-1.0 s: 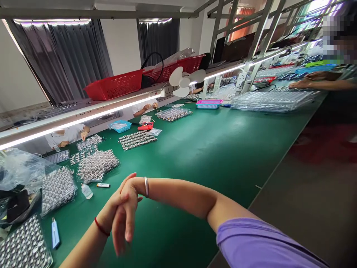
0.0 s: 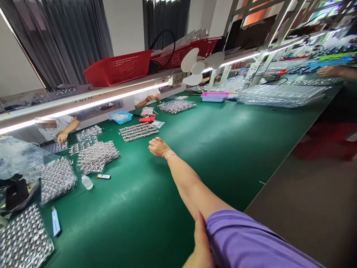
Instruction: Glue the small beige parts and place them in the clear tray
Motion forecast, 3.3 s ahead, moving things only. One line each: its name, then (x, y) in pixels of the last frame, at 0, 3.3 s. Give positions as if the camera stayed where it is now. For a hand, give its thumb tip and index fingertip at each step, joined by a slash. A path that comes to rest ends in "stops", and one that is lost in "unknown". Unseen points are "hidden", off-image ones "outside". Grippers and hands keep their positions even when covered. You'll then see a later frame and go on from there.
left hand: outside/(197, 215) outside/(85, 264)
right hand: (148, 152)/(147, 148) (91, 220)/(90, 207)

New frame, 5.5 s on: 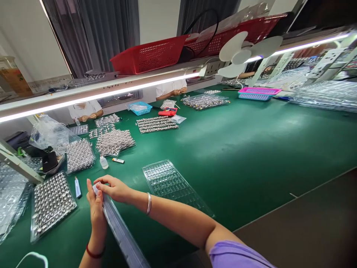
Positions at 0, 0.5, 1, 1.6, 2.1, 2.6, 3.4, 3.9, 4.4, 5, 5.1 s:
stack of clear plastic trays: (120, 231) (119, 226) (119, 235) (110, 236) (112, 230) (111, 231) (114, 239) (113, 240) (111, 240) outside outside
clear plastic tray: hidden hidden (134, 227) (149, 212) (162, 194) (156, 195) (153, 195) stops
clear plastic tray: hidden hidden hidden hidden hidden hidden hidden hidden (119, 237) (146, 241) (164, 236)
left hand: (98, 191)/(88, 180) (100, 190)/(93, 180) (100, 193)/(97, 184) (85, 197)/(85, 193) (90, 191)/(91, 188) (90, 191)/(92, 188) (90, 195)/(91, 194) (92, 197)/(91, 196) (90, 197)/(90, 195) (35, 222)/(47, 223) (20, 231)/(34, 232)
right hand: (96, 185)/(93, 184) (100, 186)/(97, 185) (117, 169)/(115, 179) (114, 160)/(117, 165) (163, 169)/(161, 162) (149, 169)/(151, 161) (90, 193)/(92, 192) (94, 192)/(96, 191) (98, 186)/(100, 190) (118, 163)/(121, 175) (125, 156)/(129, 168)

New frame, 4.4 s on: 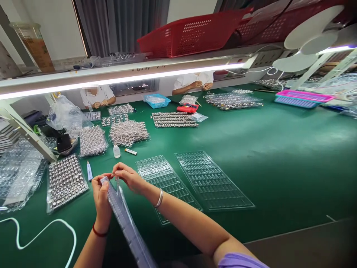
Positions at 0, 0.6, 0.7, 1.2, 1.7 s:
stack of clear plastic trays: (126, 223) (111, 251) (101, 256) (50, 266) (69, 226)
clear plastic tray: (133, 222) (165, 230) (184, 229) (139, 208) (136, 221)
left hand: (106, 180)/(105, 178) (56, 195)/(66, 198) (42, 202)/(54, 204) outside/(0, 223) unknown
right hand: (115, 171)/(115, 175) (146, 149)/(142, 163) (155, 142)/(151, 157) (104, 166)/(110, 169) (84, 200)/(89, 189)

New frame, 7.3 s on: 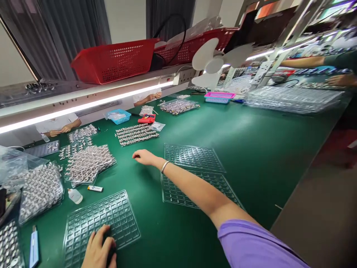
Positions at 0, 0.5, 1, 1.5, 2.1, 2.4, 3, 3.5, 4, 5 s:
clear plastic tray: (100, 227) (103, 234) stops
small beige part: hidden hidden (92, 154) (122, 191) (123, 194) (123, 193) (103, 204) (77, 222) (79, 221) (120, 194)
left hand: (107, 253)/(113, 248) (102, 237)/(105, 227) (106, 245)/(108, 229) (109, 242)/(108, 227) (108, 243)/(108, 228) (109, 242)/(109, 228) (115, 242)/(114, 227) (114, 248)/(113, 229) (114, 248)/(113, 231) (115, 245)/(113, 229)
right hand: (132, 161)/(131, 158) (90, 160)/(90, 156) (91, 157)/(89, 155) (124, 192)/(118, 189) (126, 197)/(119, 195) (127, 196)/(121, 196) (103, 204)/(101, 204) (79, 222)/(75, 224) (80, 219)/(77, 221) (114, 190)/(116, 192)

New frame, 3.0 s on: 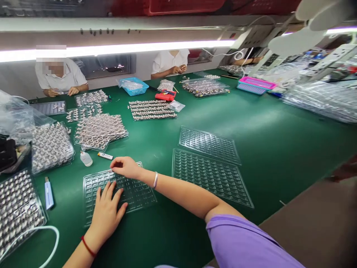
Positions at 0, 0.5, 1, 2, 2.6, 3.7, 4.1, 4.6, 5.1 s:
small beige part: (112, 170) (85, 182) (86, 181) (129, 163) (134, 166) stops
small beige part: hidden hidden hidden hidden hidden (102, 113) (136, 160) (138, 166) (140, 169)
right hand: (113, 169)/(110, 169) (88, 181)/(84, 183) (88, 178)/(86, 180) (124, 158)/(125, 160) (134, 149)/(136, 150) (99, 112)/(99, 112) (134, 160)/(134, 159) (139, 168)/(138, 166) (141, 169)/(142, 169)

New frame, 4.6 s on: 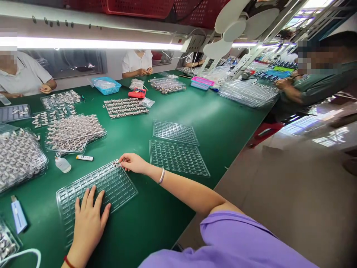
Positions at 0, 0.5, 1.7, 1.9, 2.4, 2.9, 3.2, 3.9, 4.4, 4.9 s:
small beige part: (120, 165) (123, 167) (124, 170) (125, 173) (117, 171) (117, 171) (117, 171) (117, 171) (117, 171) hidden
clear tray holding beige parts: (75, 130) (75, 130) (75, 130) (75, 130) (75, 130) (75, 130) (70, 131) (71, 133) (73, 129) (109, 177)
left hand: (106, 205)/(103, 192) (106, 204)/(102, 192) (116, 167)/(117, 166) (117, 166)/(120, 167) (113, 159)/(112, 159) (71, 131)/(71, 134) (69, 133)/(70, 135) (68, 133)/(70, 134) (71, 131)/(72, 132) (106, 194)/(97, 184)
right hand: (120, 166)/(119, 165) (122, 167)/(123, 166) (126, 174)/(125, 169) (129, 182)/(128, 177) (126, 162)/(124, 160) (87, 126)/(88, 123) (73, 118)/(74, 116) (72, 120)/(72, 117) (80, 117)/(80, 114) (125, 151)/(118, 152)

